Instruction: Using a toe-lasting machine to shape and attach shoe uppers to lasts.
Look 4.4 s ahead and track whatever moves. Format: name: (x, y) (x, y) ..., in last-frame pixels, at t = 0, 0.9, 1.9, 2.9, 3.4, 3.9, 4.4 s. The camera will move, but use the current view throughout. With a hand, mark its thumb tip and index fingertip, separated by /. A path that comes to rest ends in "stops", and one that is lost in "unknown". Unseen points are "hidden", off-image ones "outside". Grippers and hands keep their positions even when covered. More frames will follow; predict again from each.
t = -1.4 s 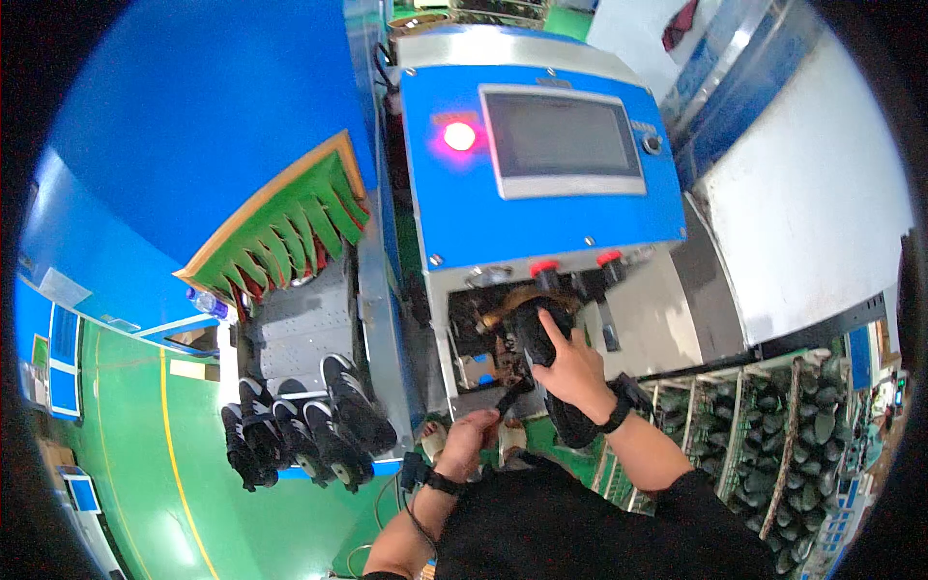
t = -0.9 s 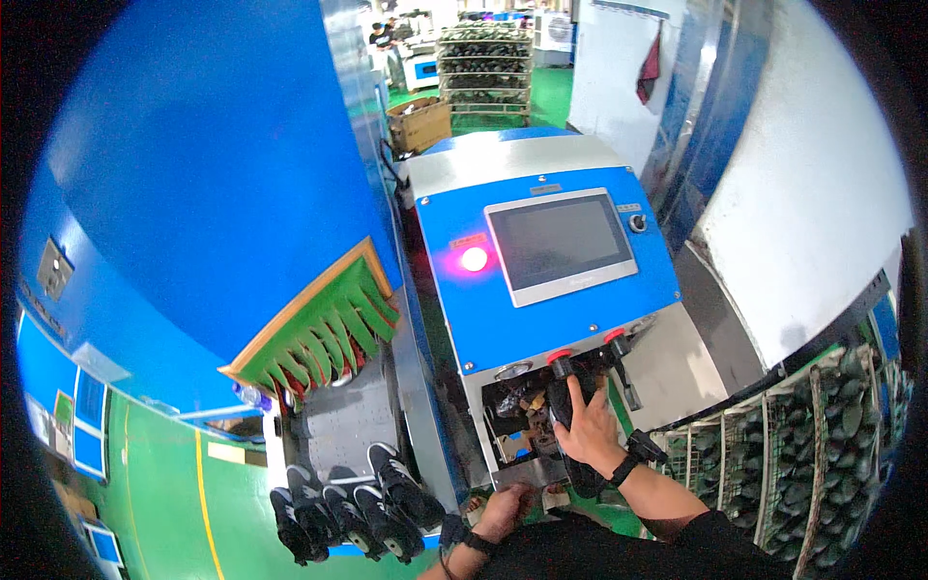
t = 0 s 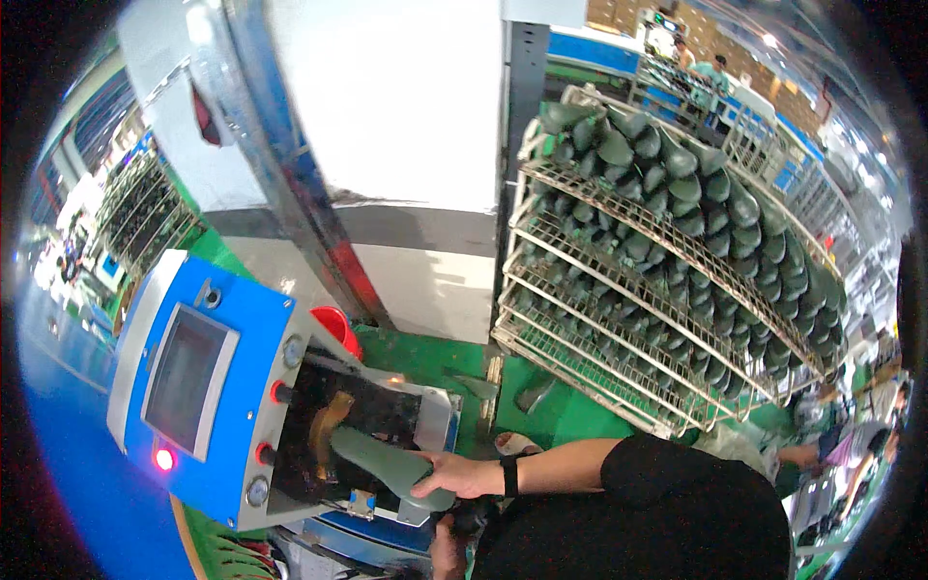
black and white sneaker: (470, 519) (466, 503) outside outside hidden hidden hidden
left hand: (451, 521)/(458, 512) (464, 537)/(452, 541) outside outside outside outside outside
right hand: (420, 494)/(399, 462) (579, 281)/(576, 282) (473, 421)/(464, 417) (464, 485)/(469, 483) outside outside outside

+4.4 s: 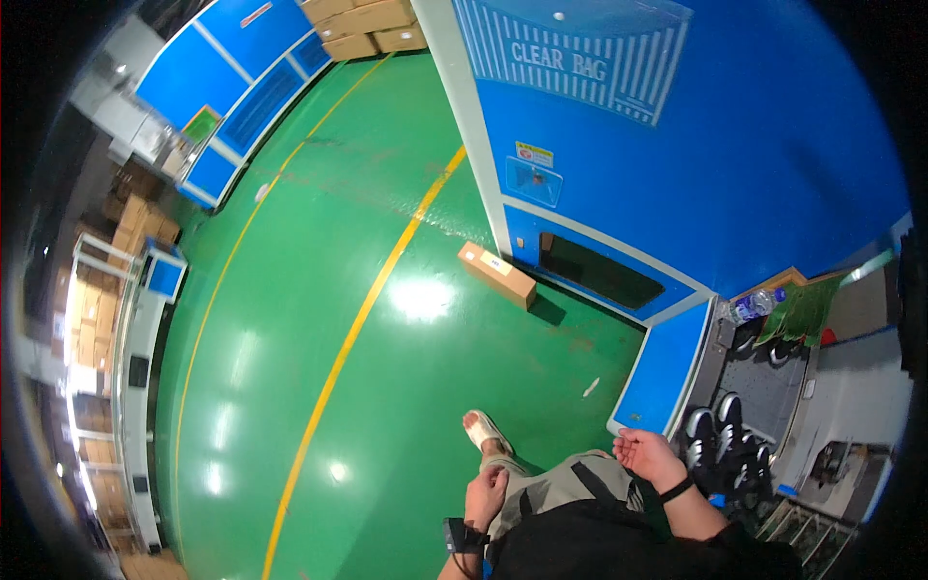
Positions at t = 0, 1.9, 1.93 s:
flat brown cardboard box: (497, 275) (494, 306) (494, 306)
left hand: (504, 471)/(501, 470) (480, 332)/(477, 331) (481, 332)/(477, 331)
right hand: (627, 431)/(621, 432) (507, 345)/(511, 322) (508, 345)/(512, 322)

